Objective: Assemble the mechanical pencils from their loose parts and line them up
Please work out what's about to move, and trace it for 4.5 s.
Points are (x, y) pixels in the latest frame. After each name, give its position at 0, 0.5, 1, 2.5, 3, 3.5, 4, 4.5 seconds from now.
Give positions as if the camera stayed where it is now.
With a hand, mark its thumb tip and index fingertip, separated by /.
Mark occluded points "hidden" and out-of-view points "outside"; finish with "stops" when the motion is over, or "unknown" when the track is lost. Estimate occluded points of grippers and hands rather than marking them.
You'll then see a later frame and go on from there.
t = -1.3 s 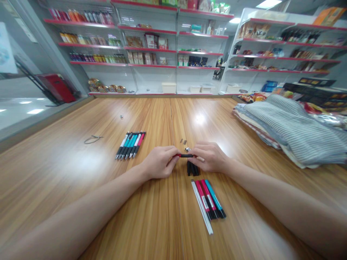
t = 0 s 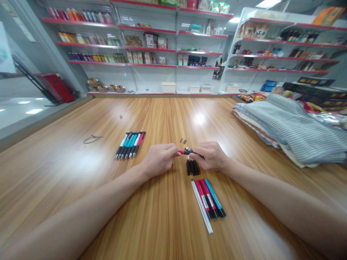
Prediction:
right hand: (192, 156)/(199, 158) (194, 149)/(192, 147) (193, 150)/(193, 149) (198, 144)/(195, 143) (197, 144)/(195, 143) (195, 149)/(193, 145) (194, 149)/(191, 145) (195, 150)/(196, 150)

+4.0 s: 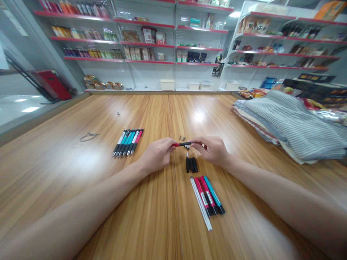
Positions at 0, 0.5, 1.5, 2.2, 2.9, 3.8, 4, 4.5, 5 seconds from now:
red mechanical pencil with black grip: (177, 144) (177, 145) (177, 145) (178, 146) (179, 145) (180, 137) stops
left hand: (174, 148)/(177, 147) (175, 149)/(178, 148) (174, 149)/(177, 148) (175, 149)/(178, 149) (177, 150)/(180, 148) (166, 133)/(167, 136) (169, 135)/(170, 139) (172, 140)/(173, 138) (168, 133)/(172, 136)
right hand: (193, 146)/(190, 143) (194, 147)/(195, 148) (196, 146)/(195, 146) (195, 148)/(194, 146) (195, 147)/(195, 147) (198, 140)/(198, 141) stops

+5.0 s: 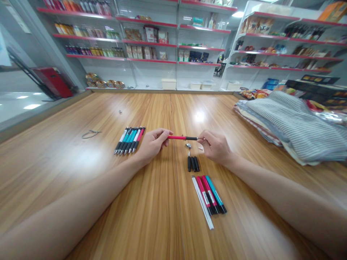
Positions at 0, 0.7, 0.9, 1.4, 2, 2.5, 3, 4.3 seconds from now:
red mechanical pencil with black grip: (181, 138) (181, 140) (181, 139) (185, 140) (186, 144) (187, 143) (180, 137) (163, 136)
left hand: (170, 132)/(174, 135) (172, 138)/(173, 133) (172, 137)/(173, 133) (176, 141)/(178, 147) (177, 147)/(180, 149) (177, 149)/(181, 144) (171, 135)/(170, 131) (168, 132)/(164, 123)
right hand: (200, 141)/(201, 142) (200, 142)/(201, 144) (200, 141)/(201, 143) (201, 139)/(202, 142) (202, 141)/(208, 149) (203, 139)/(211, 148) (196, 146)/(199, 145) (196, 146)/(194, 145)

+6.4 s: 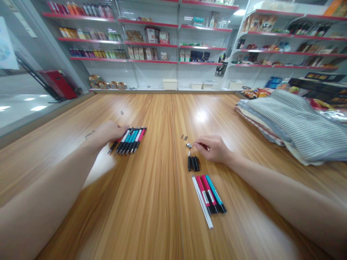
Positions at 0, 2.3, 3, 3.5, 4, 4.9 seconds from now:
stack of folded striped cloths: (296, 124) hidden (255, 102) stops

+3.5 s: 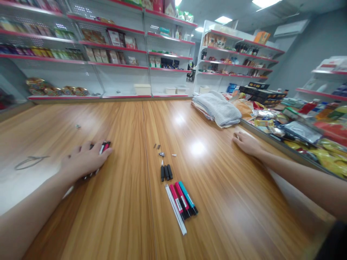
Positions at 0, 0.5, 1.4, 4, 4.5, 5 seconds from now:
left hand: (111, 149)/(103, 142) (146, 162)/(152, 146) (151, 180)/(167, 175) (150, 164)/(152, 163) (155, 158)/(161, 156) (150, 161)/(155, 158)
right hand: (234, 138)/(235, 134) (245, 162)/(242, 152) (177, 155)/(173, 150) unknown

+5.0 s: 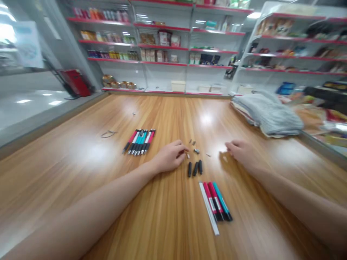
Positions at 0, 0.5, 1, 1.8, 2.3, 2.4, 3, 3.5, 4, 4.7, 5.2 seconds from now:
teal pencil barrel: (223, 201) (223, 201) (225, 199) (229, 210) (230, 199) (228, 198) (225, 188) (223, 167) (183, 137) (170, 129) (174, 137)
red pencil barrel: (211, 202) (211, 202) (211, 202) (216, 203) (217, 194) (216, 192) (212, 181) stops
red pencil barrel: (217, 201) (217, 201) (217, 201) (221, 207) (223, 198) (221, 195) (217, 184) stops
bunch of thin white refill tubes: (209, 208) (209, 208) (209, 208) (209, 209) (209, 211) (209, 210) (202, 216) stops
left hand: (186, 155)/(190, 154) (188, 162)/(185, 162) (188, 168)/(190, 169) (205, 219)/(213, 218) (208, 221)/(215, 208) (208, 220)/(212, 208) (202, 224)/(199, 217) (196, 167)/(201, 157) (176, 142)/(178, 139) (175, 135)/(176, 136) (170, 133)/(170, 133)

